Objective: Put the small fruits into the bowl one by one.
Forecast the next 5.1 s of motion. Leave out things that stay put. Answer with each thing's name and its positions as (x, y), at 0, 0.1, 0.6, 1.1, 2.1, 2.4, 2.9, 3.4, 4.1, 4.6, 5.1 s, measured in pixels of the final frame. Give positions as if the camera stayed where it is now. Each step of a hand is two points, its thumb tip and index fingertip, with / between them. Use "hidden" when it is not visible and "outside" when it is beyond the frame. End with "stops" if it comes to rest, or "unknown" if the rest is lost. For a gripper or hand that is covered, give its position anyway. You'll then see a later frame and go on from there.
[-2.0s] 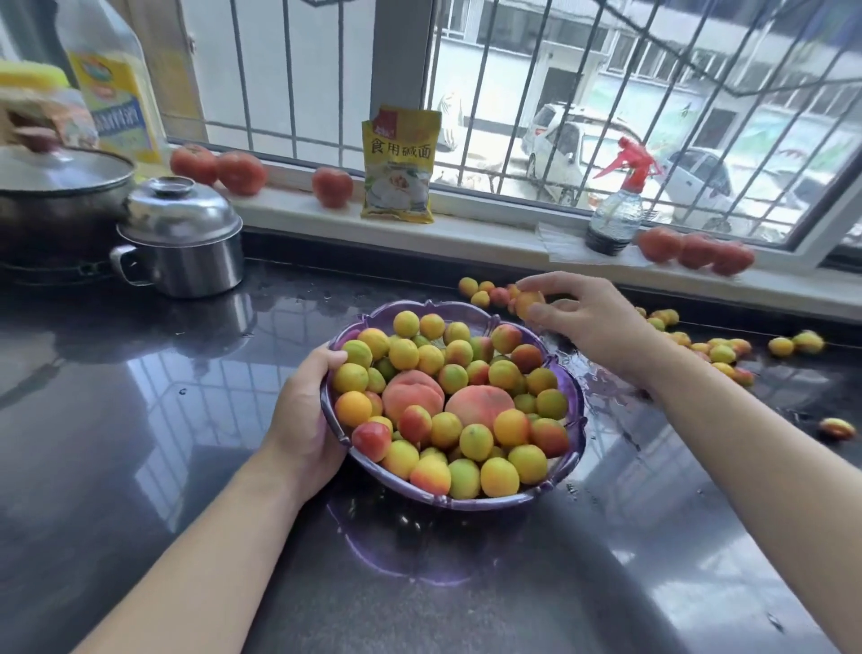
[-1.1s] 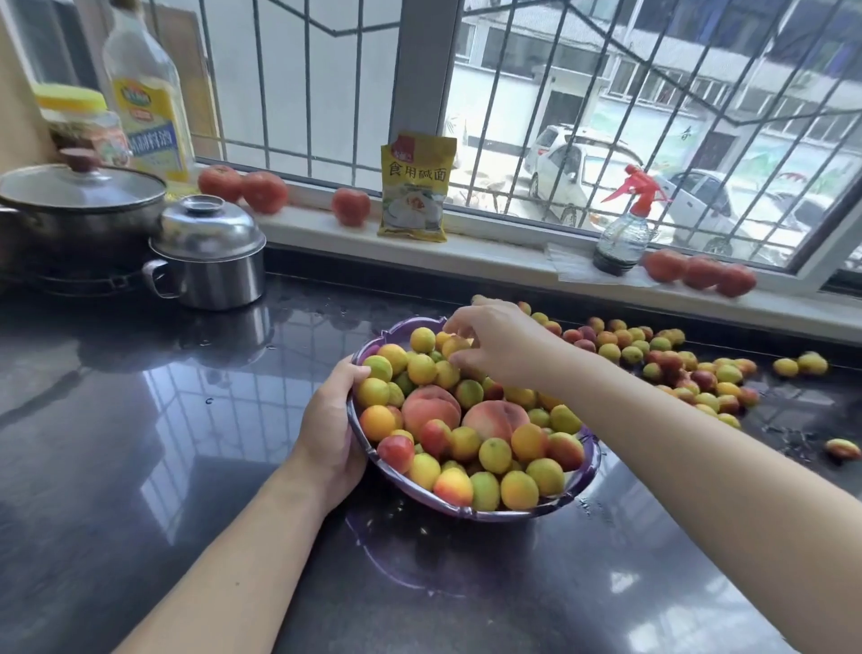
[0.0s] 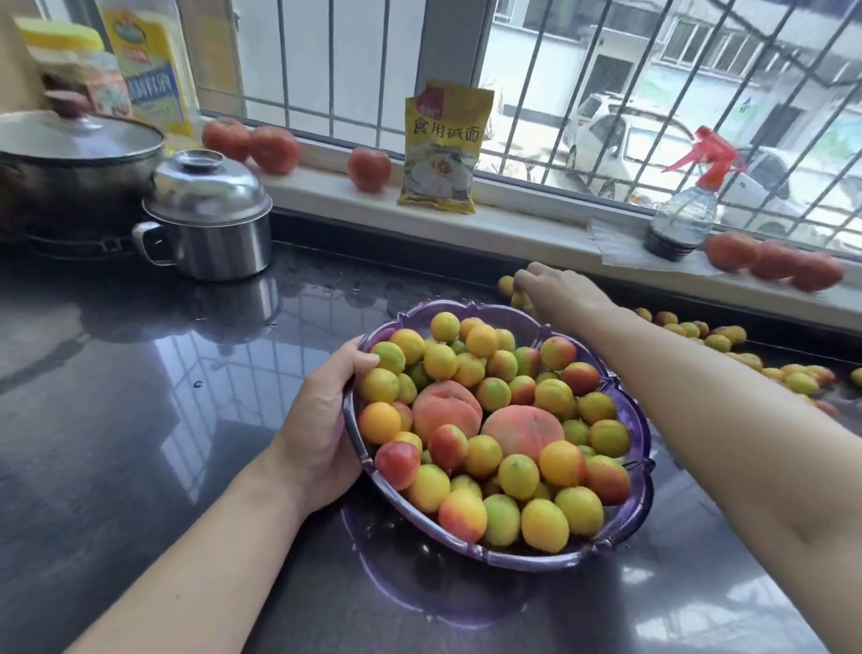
yellow small plum: (520, 301) (527, 288) (455, 357) (417, 372) (417, 380) stops
yellow plum with red blush: (506, 286) (506, 286) (506, 286) (506, 286) (506, 285) (506, 285) (524, 263) (448, 386) (420, 410) stops
orange-yellow small plum: hidden hidden hidden (525, 296) (525, 296) (525, 296) (525, 296) (525, 296) (525, 296) (532, 280) (537, 267)
left hand: (383, 355)/(418, 343) (383, 356)/(418, 344) (381, 357)/(415, 351) (379, 354)/(414, 351) (379, 357)/(416, 341) (381, 357)/(420, 341) (382, 358)/(415, 352) (381, 357)/(414, 361) (382, 355)/(417, 358) (382, 358)/(419, 353) (385, 360)/(413, 335)
right hand: (523, 306)/(516, 284) (527, 295)/(524, 273) (457, 365)/(438, 338) (431, 381)/(404, 360) (508, 293)/(495, 272) (509, 288)/(506, 273) (520, 265)/(515, 260) (452, 406)/(424, 363) (415, 413)/(392, 381) (484, 304)/(479, 297) (521, 290)/(524, 279)

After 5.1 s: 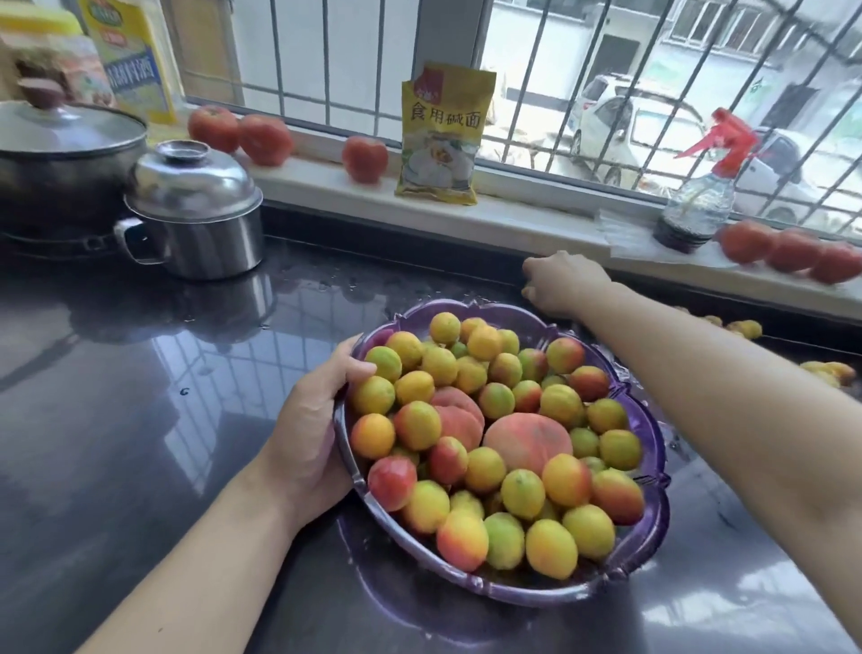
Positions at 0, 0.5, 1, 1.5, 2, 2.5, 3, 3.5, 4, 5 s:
orange-yellow small plum: (544, 264) (548, 252) (502, 463) (481, 489) stops
red and olive small plum: (551, 311) (551, 311) (551, 311) (551, 311) (551, 311) (551, 311) (543, 306) (619, 272) (508, 410) (485, 423)
right hand: (526, 286)/(529, 273) (543, 253)/(541, 231) (500, 475)/(478, 440) (477, 501)/(465, 458) (531, 381)/(518, 371) (605, 305)/(591, 294) (532, 305)/(531, 290) (585, 278)/(587, 249) (497, 425)/(466, 390) (567, 311)/(537, 299)

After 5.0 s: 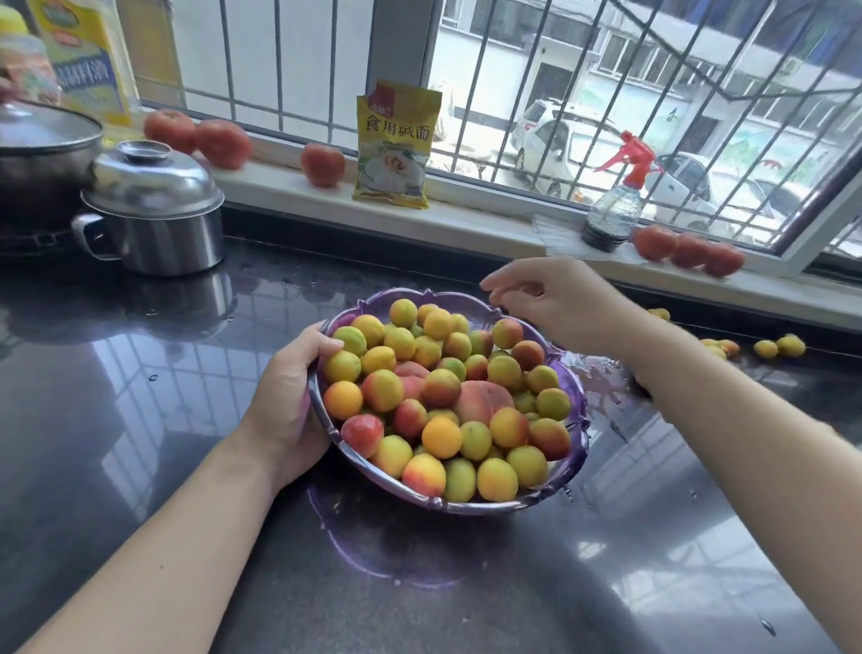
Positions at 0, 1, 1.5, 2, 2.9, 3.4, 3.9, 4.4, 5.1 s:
yellow plum with red blush: hidden (522, 281) (491, 285) (422, 349) (411, 363) stops
green and red small plum: (507, 283) (507, 283) (507, 283) (507, 283) (507, 283) (501, 285) (521, 246) (469, 316) (438, 353)
right hand: (505, 291)/(480, 282) (515, 287)/(509, 273) (490, 298)/(478, 268) (415, 352)/(403, 327) (498, 255)/(485, 253) (502, 290)/(498, 274) (521, 253)/(510, 235) (462, 328)/(448, 300) (442, 354)/(417, 338)

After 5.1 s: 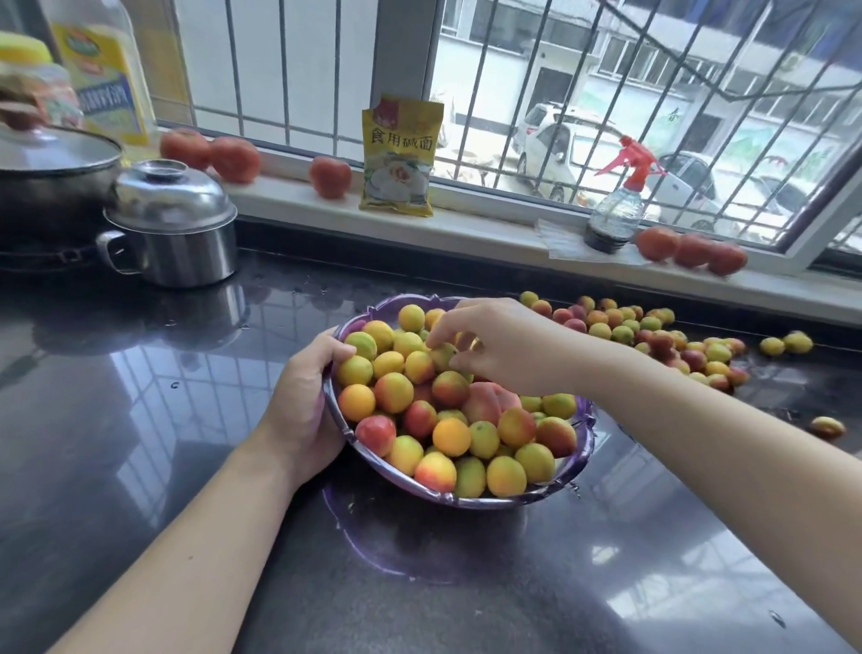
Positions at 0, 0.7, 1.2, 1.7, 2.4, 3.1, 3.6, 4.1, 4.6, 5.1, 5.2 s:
red and yellow small plum: (541, 309) (541, 309) (539, 307) (559, 280) (482, 360) stops
yellow-green small plum: (528, 299) (528, 299) (528, 299) (528, 299) (528, 299) (525, 299) (523, 298) (508, 306) stops
right hand: (450, 357)/(425, 343) (559, 334)/(562, 314) (538, 310)/(545, 303) (557, 287)/(545, 266) (483, 374)/(473, 346) (513, 307)/(504, 292) (520, 307)/(518, 288) (546, 278)/(536, 270) unknown

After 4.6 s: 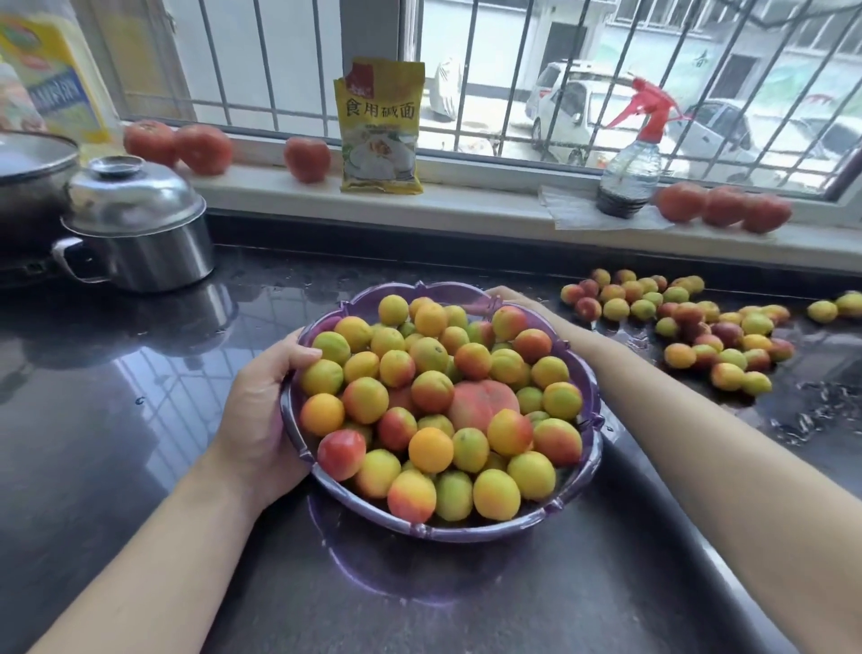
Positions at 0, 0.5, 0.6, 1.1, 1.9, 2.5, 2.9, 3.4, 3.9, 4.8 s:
yellow-green small plum: (509, 287) (509, 287) (509, 287) (509, 287) (509, 287) (509, 287) (509, 287) (509, 287) (463, 330) (326, 354)
red and olive small plum: (587, 309) (587, 309) (587, 308) (587, 304) (524, 276) (380, 352) (383, 361) (403, 347) stops

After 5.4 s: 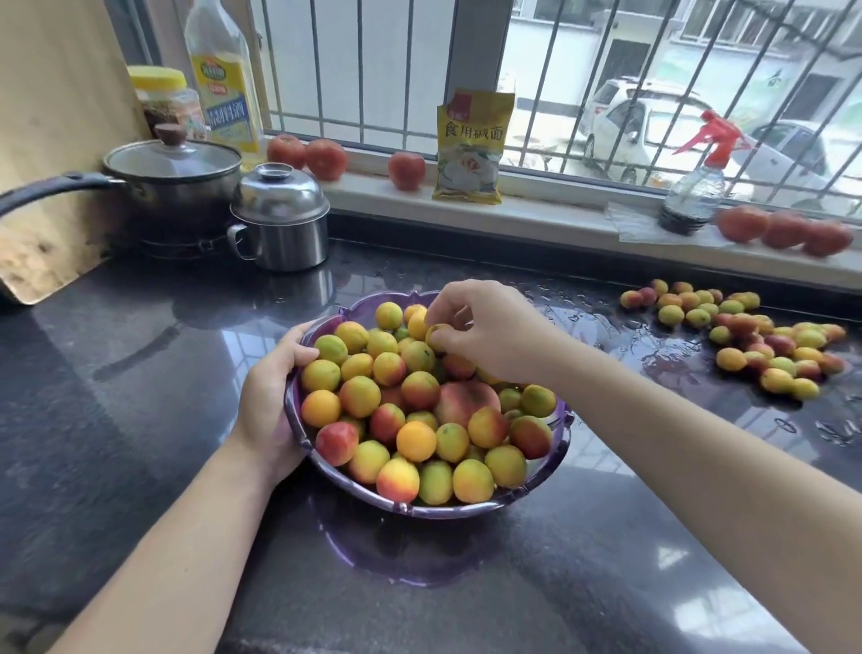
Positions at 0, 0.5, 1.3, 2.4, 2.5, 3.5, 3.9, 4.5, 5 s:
yellow-green small plum: (439, 337) (546, 315) stops
orange small plum: (730, 359) (729, 351) (728, 341) (630, 334) (644, 317) (605, 349) stops
yellow small plum: (776, 380) (776, 380) (776, 380) (776, 380) (776, 380) (776, 380) (763, 372) (743, 358) (725, 346)
left hand: (313, 354)/(338, 329) (368, 351)/(385, 323) (436, 337)/(448, 314) (437, 340)/(446, 319) (437, 340)/(447, 318) (449, 337)/(451, 317) (443, 336)/(455, 313) stops
right hand: (433, 331)/(425, 321) (732, 381)/(723, 367) (715, 341)/(724, 325) (631, 341)/(628, 316) (640, 329)/(638, 302) (615, 347)/(605, 329) (752, 376)/(742, 358) (773, 393)/(782, 383) (710, 334)/(721, 325)

